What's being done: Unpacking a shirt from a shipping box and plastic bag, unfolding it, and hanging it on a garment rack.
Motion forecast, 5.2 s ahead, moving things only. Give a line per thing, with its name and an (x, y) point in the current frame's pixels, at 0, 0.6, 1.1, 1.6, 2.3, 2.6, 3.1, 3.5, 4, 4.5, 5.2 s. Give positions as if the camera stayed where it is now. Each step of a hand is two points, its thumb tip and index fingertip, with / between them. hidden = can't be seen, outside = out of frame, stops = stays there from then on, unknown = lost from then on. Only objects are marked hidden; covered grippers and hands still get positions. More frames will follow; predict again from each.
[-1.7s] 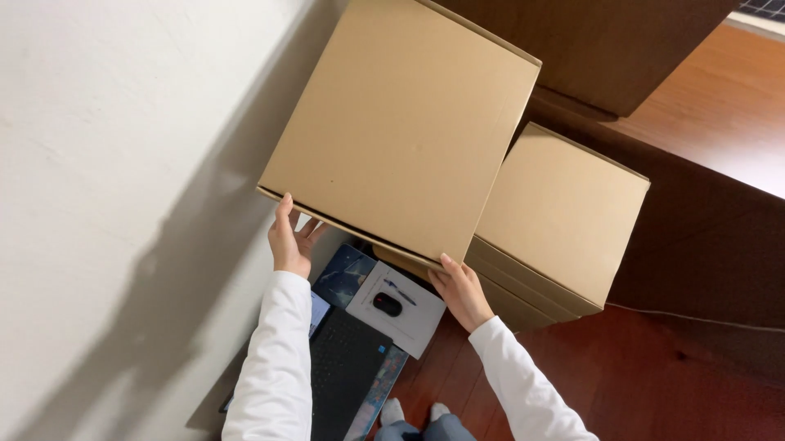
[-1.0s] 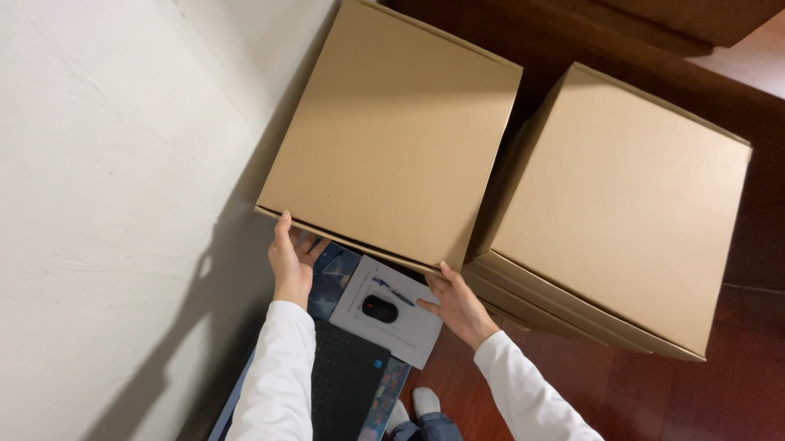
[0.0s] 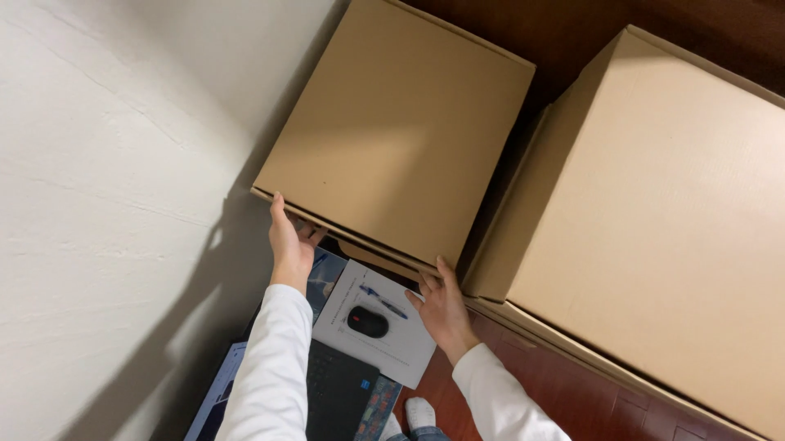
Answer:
flat cardboard shipping box: (396, 132) (391, 146) (392, 145) (398, 149) (398, 149) (398, 149) (398, 149) (398, 149) (398, 149) (398, 149) hidden
left hand: (278, 188)/(289, 194) (281, 197)/(286, 209) (283, 199)/(296, 210) (278, 258)/(278, 248) outside unknown
right hand: (436, 256)/(438, 263) (435, 263)/(435, 273) (440, 257)/(436, 281) (431, 293)/(417, 292) (564, 402)/(514, 343) outside unknown

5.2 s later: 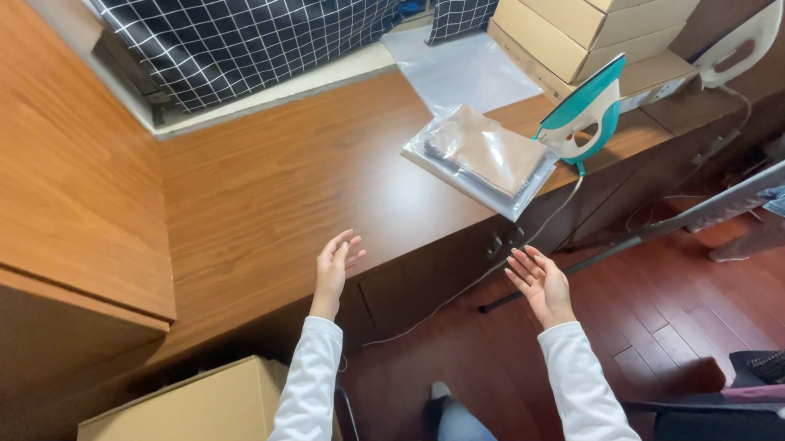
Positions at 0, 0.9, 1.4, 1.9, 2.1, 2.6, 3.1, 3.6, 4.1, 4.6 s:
clear plastic garment bag: (482, 160) (482, 160) (477, 160) (477, 157) (468, 163) (411, 184) (358, 178) (333, 148) (320, 123) (315, 114)
folded tan shirt: (488, 151) (488, 151) (483, 152) (481, 150) (472, 156) (414, 180) (359, 173) (335, 146) (321, 124) (317, 116)
left hand: (344, 244)/(350, 230) (398, 138)/(400, 136) (409, 137)/(406, 137) (421, 134)/(417, 137) (408, 145)/(406, 148) (344, 194)/(343, 199) (294, 205)/(297, 210) (274, 176)/(277, 181) (265, 147)/(264, 152) (263, 143)/(259, 145)
right hand: (536, 258)/(528, 249) (542, 168)/(536, 168) (534, 175)/(546, 184) (525, 172)/(532, 182) (518, 174)/(522, 183) (473, 180)/(472, 187) (416, 160)/(422, 164) (385, 126)/(391, 129) (371, 106)/(376, 109) (363, 96)/(369, 97)

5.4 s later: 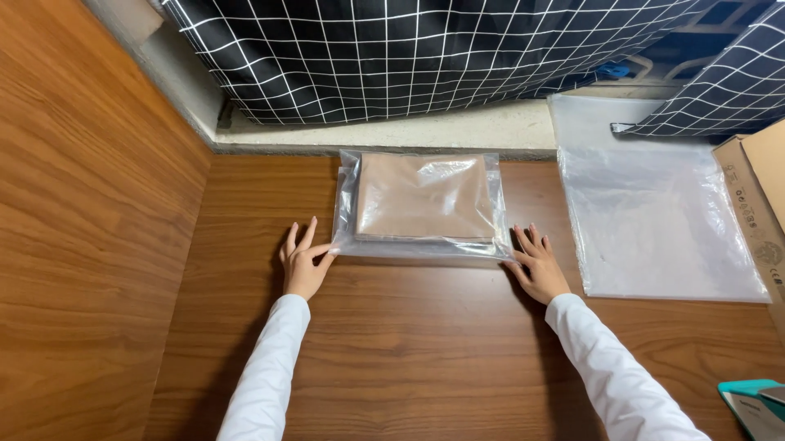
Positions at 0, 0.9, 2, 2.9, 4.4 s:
clear plastic garment bag: (422, 207) (422, 241) (431, 306) (448, 302) (450, 295)
left hand: (334, 255)/(335, 246) (323, 212)/(333, 214) (349, 392)/(342, 372) (424, 414)/(426, 370) (369, 330)/(356, 315)
right hand: (506, 263)/(502, 253) (530, 215)/(523, 222) (548, 392)/(523, 375) (515, 368)/(508, 372) (447, 298)/(444, 289)

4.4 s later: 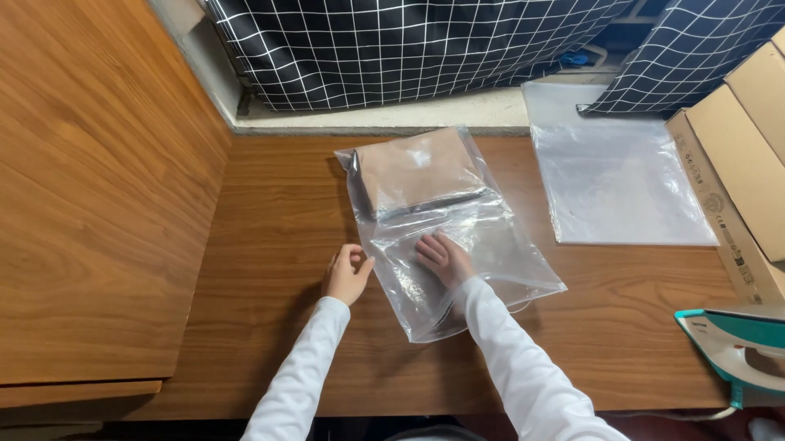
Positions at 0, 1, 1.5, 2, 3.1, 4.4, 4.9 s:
clear plastic garment bag: (439, 233) (439, 230) (445, 236) (465, 263) (414, 247) (406, 243) (406, 238)
folded tan shirt: (420, 173) (419, 170) (418, 186) (429, 235) (473, 264) (594, 313) (600, 315)
left hand: (372, 261)/(361, 252) (380, 264)/(378, 269) (393, 289)/(392, 291) (349, 211)/(348, 209) (304, 199)/(302, 202) (346, 211)/(339, 196) (451, 331)/(443, 285)
right hand: (437, 235)/(435, 234) (420, 176)/(426, 195) (430, 175)/(427, 192) (448, 231)/(448, 229) (502, 238)/(508, 251) (605, 253)/(602, 242) (476, 275)/(471, 257)

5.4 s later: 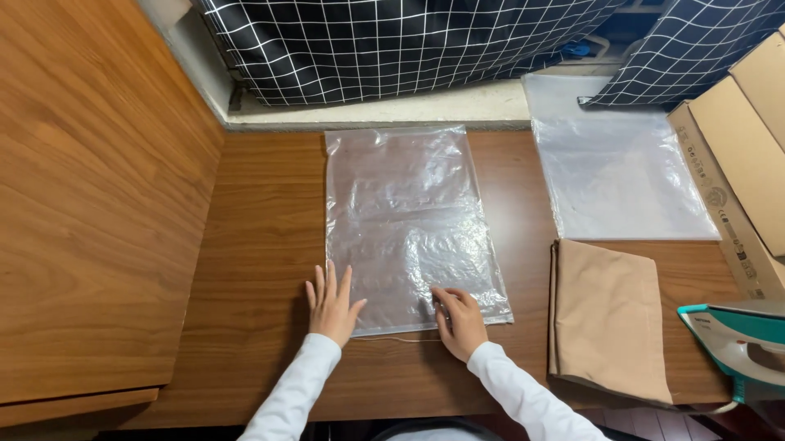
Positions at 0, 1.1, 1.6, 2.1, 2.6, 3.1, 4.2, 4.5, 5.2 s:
clear plastic garment bag: (410, 229) (402, 235) (362, 240) (364, 237) (369, 232) (379, 225) (354, 237) (388, 256) (399, 261)
left hand: (365, 303)/(349, 268) (360, 303)/(347, 267) (350, 305)/(335, 277) (374, 317)/(367, 285) (357, 303)/(353, 270) (353, 265)/(340, 237) (409, 337)/(413, 308) (396, 365)/(404, 331) (387, 295)/(381, 268)
right hand: (441, 308)/(433, 290) (455, 317)/(442, 297) (357, 333)/(337, 315) (426, 259)/(415, 238) (476, 244)/(478, 222) (448, 326)/(445, 295) (453, 265)/(447, 241) (469, 333)/(466, 298) (428, 289)/(423, 265)

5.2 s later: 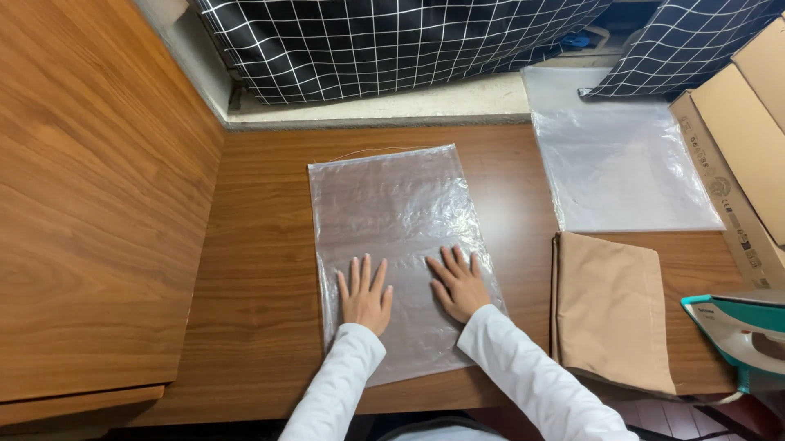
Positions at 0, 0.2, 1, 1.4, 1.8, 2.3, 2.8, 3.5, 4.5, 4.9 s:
clear plastic garment bag: (402, 255) (402, 256) (397, 242) (399, 245) (399, 254) (403, 248) (490, 214) (601, 181) (622, 137) (624, 133)
left hand: (392, 289)/(384, 262) (364, 279)/(355, 255) (369, 220)/(366, 200) (326, 231)/(320, 217) (324, 242)/(312, 234) (334, 233)/(331, 216) (411, 185)/(406, 164) (533, 153)/(525, 131) (556, 143)/(558, 129) (553, 146)/(561, 136)
right hand: (432, 282)/(427, 258) (456, 272)/(454, 247) (409, 205)/(403, 187) (464, 194)/(466, 182) (477, 215)/(488, 212) (476, 210)/(478, 214) (574, 171)/(576, 177) (678, 181)/(692, 178) (632, 124)/(640, 111) (594, 119)/(593, 103)

